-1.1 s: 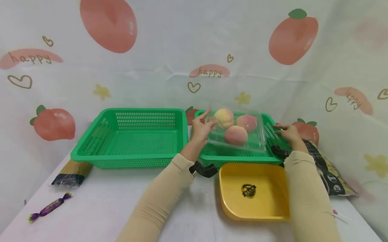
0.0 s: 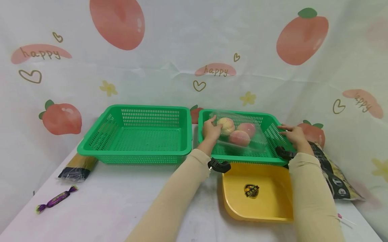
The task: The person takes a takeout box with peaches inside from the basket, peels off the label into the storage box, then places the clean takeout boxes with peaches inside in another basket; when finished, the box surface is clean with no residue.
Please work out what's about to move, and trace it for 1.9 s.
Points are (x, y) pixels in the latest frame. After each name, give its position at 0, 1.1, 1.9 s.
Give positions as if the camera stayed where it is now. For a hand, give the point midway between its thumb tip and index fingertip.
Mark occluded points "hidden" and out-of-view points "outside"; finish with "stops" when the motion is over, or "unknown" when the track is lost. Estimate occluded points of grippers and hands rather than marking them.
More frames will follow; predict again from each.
left hand: (217, 119) (219, 126) unknown

